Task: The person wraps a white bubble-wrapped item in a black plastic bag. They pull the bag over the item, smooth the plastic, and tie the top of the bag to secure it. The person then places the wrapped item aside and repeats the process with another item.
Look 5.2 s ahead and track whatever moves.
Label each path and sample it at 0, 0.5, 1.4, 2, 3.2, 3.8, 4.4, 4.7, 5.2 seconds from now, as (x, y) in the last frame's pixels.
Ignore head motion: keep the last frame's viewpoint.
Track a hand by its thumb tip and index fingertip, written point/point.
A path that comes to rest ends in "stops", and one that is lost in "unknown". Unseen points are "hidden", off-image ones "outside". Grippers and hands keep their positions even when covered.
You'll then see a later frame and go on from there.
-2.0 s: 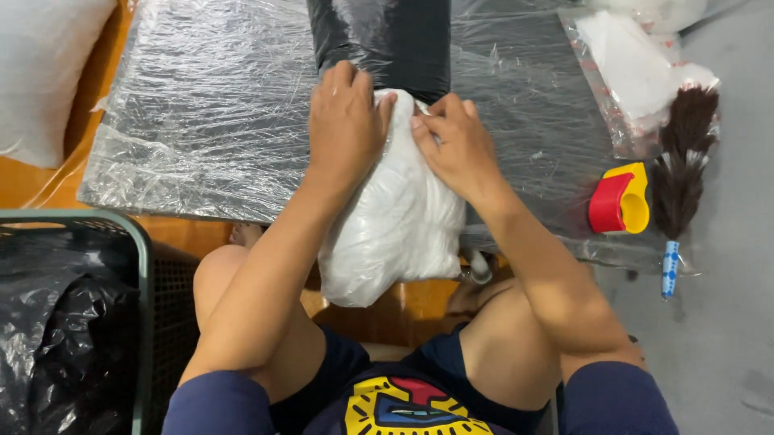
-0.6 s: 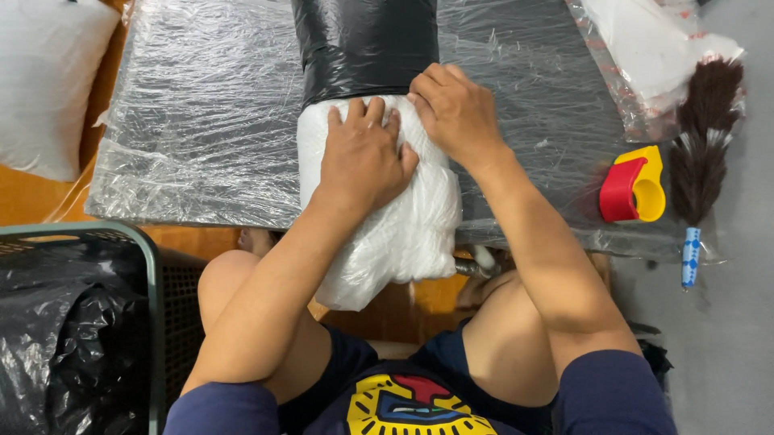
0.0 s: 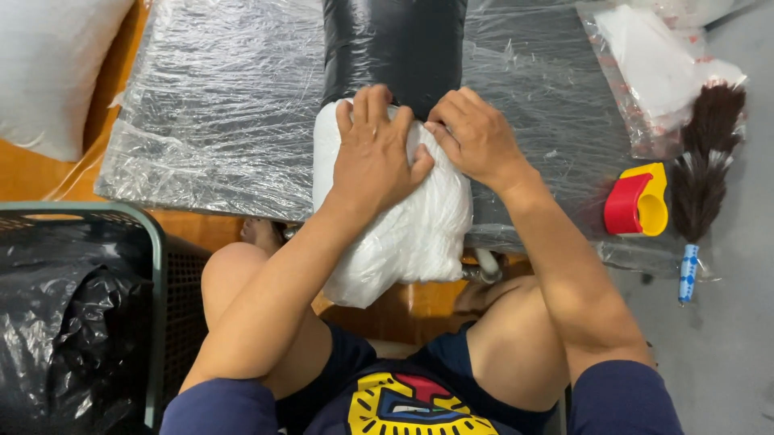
white plastic-wrapped roll: (399, 211) (393, 196) (408, 192) (399, 192) (426, 182) (415, 183) (413, 194) (411, 199) (409, 186)
black plastic bag: (394, 48) (383, 43) (421, 45) (411, 49) (402, 45) (382, 44) (387, 55) (386, 57) (389, 51)
left hand: (421, 154)/(404, 126) (386, 135)/(384, 96) (463, 162)/(425, 104) (445, 150)/(413, 109) (368, 134)/(352, 106) (411, 140)/(377, 95) (408, 143)/(383, 125) (405, 140)/(393, 118) (382, 136)/(371, 105)
right hand: (428, 123)/(435, 127) (445, 100)/(420, 116) (467, 109)/(467, 92) (460, 126)/(461, 126) (472, 108)/(472, 89) (448, 120)/(450, 83) (444, 121)/(442, 111) (443, 128)/(422, 108) (477, 97)/(444, 103)

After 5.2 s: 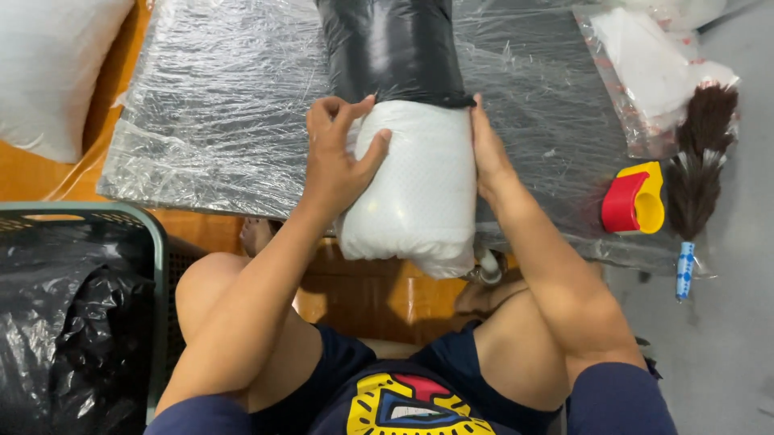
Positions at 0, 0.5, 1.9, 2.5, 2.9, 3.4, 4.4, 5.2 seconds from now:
white plastic-wrapped roll: (411, 184) (422, 154) (411, 163) (410, 166) (409, 164) (409, 164) (401, 167) (439, 195)
black plastic bag: (392, 51) (442, 20) (421, 28) (420, 33) (419, 30) (412, 23) (412, 31) (433, 39)
left hand: (385, 134)/(374, 103) (406, 107)/(389, 77) (457, 129)/(436, 93) (460, 129)/(437, 91) (460, 130)/(436, 93) (461, 130)/(436, 82) (431, 122)/(411, 72) (449, 155)/(440, 106)
right hand: (478, 96)/(445, 103) (474, 112)/(481, 84) (461, 77)/(464, 64) (465, 61)/(471, 69) (455, 68)/(452, 64) (427, 62)/(433, 62) (458, 110)/(463, 87) (442, 127)/(431, 107)

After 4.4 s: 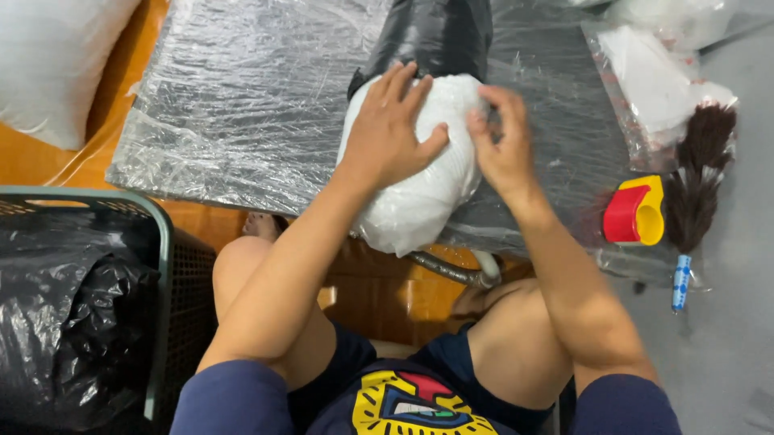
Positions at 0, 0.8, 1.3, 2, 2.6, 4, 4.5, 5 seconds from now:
white plastic-wrapped roll: (414, 169) (451, 198) (455, 199) (453, 200) (452, 203) (449, 206) (447, 196) (443, 202)
black plastic bag: (433, 36) (455, 46) (451, 50) (436, 47) (434, 45) (433, 51) (438, 49) (447, 52)
left hand: (447, 126)/(429, 77) (464, 159)/(457, 111) (485, 163)/(458, 122) (479, 160)/(452, 116) (481, 161)/(458, 113) (478, 158)/(455, 128) (462, 162)/(442, 123) (480, 162)/(466, 123)
right hand: (473, 115)/(478, 94) (457, 132)/(448, 111) (494, 92)/(495, 91) (448, 100)/(456, 87) (449, 102)/(456, 94) (455, 106)/(450, 105) (498, 117)/(492, 107) (485, 133)/(475, 128)

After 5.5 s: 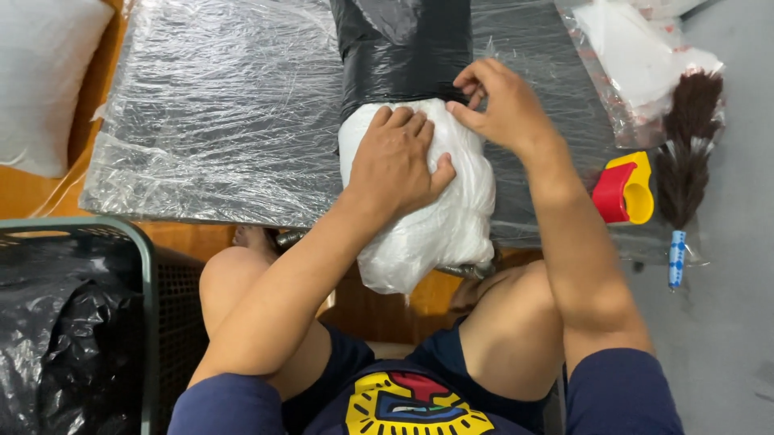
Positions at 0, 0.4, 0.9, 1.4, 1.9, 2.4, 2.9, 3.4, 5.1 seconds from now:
white plastic-wrapped roll: (421, 203) (421, 204) (424, 206) (419, 207) (428, 208) (432, 208) (430, 212) (436, 202) (394, 148)
black plastic bag: (404, 51) (402, 51) (402, 50) (401, 55) (470, 61) (508, 70) (495, 80) (461, 88) hidden
left hand: (451, 155)/(425, 137) (450, 153)/(425, 135) (442, 160)/(425, 128) (442, 165)/(424, 128) (399, 96)/(336, 5) (448, 161)/(369, 28) (439, 165)/(367, 41) (425, 106)/(375, 52) (323, 163)/(320, 166)
right hand: (451, 107)/(458, 88) (461, 94)/(463, 102) (459, 116)/(468, 119) (465, 74)/(431, 102) (522, 109)/(542, 62) (520, 160)/(539, 97) (507, 162)/(525, 95) (552, 115)/(547, 104) (591, 341)/(596, 344)

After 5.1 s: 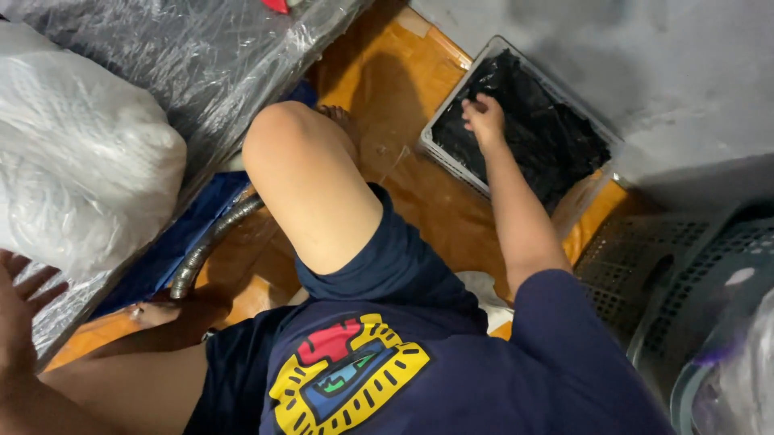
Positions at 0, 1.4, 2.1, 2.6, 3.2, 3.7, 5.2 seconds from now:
white plastic-wrapped roll: (79, 157) (91, 157) (93, 163) outside stops
black plastic bag: (526, 127) (504, 111) (503, 112) (493, 71) (224, 190) (128, 254) (164, 253)
left hand: (3, 256)/(24, 254) (68, 279)/(83, 281) (61, 303)/(63, 283) (104, 303)/(72, 266) (106, 325)/outside outside outside/(6, 258)
right hand: (465, 99)/(477, 94) (542, 83)/(551, 91) (540, 124)/(542, 110) (563, 80)/(578, 95) (396, 173)/(400, 147) (328, 163)/(291, 94) (141, 109)/(147, 97)

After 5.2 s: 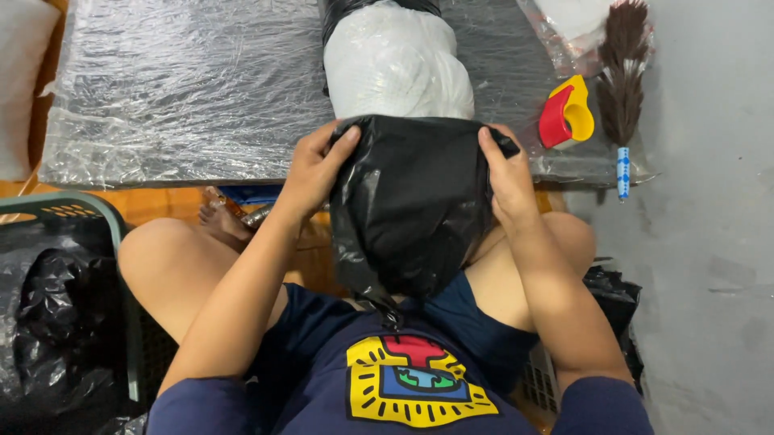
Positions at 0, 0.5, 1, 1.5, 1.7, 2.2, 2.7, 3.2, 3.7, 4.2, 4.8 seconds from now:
white plastic-wrapped roll: (397, 66) (397, 66) (391, 69) (392, 52) (384, 19) outside (361, 7) (373, 29) (373, 29) (373, 29) outside
black plastic bag: (345, 7) (345, 7) (359, 4) outside outside outside outside outside outside outside hidden
black plastic bag: (411, 203) (416, 193) (409, 198) (411, 180) (402, 155) (416, 107) (381, 130) (392, 180) (395, 163) (403, 157) (464, 166)
left hand: (361, 129)/(366, 133) (362, 133)/(353, 158) (353, 157)/(349, 164) (366, 137)/(375, 148) (336, 105)/(351, 113) (319, 67)/(329, 82) (307, 101)/(300, 96) (339, 147)/(330, 138) (333, 108)/(337, 104) (344, 80)/(331, 98) (320, 5)/(289, 50)
right hand: (482, 129)/(483, 126) (472, 114)/(477, 123) (471, 134)/(463, 130) (474, 121)/(460, 124) (484, 107)/(465, 108) (487, 74)/(478, 69) (458, 81)/(452, 79) (471, 130)/(470, 95) (465, 84)/(465, 92) (457, 61)/(460, 80) (478, 2)/(483, 11)

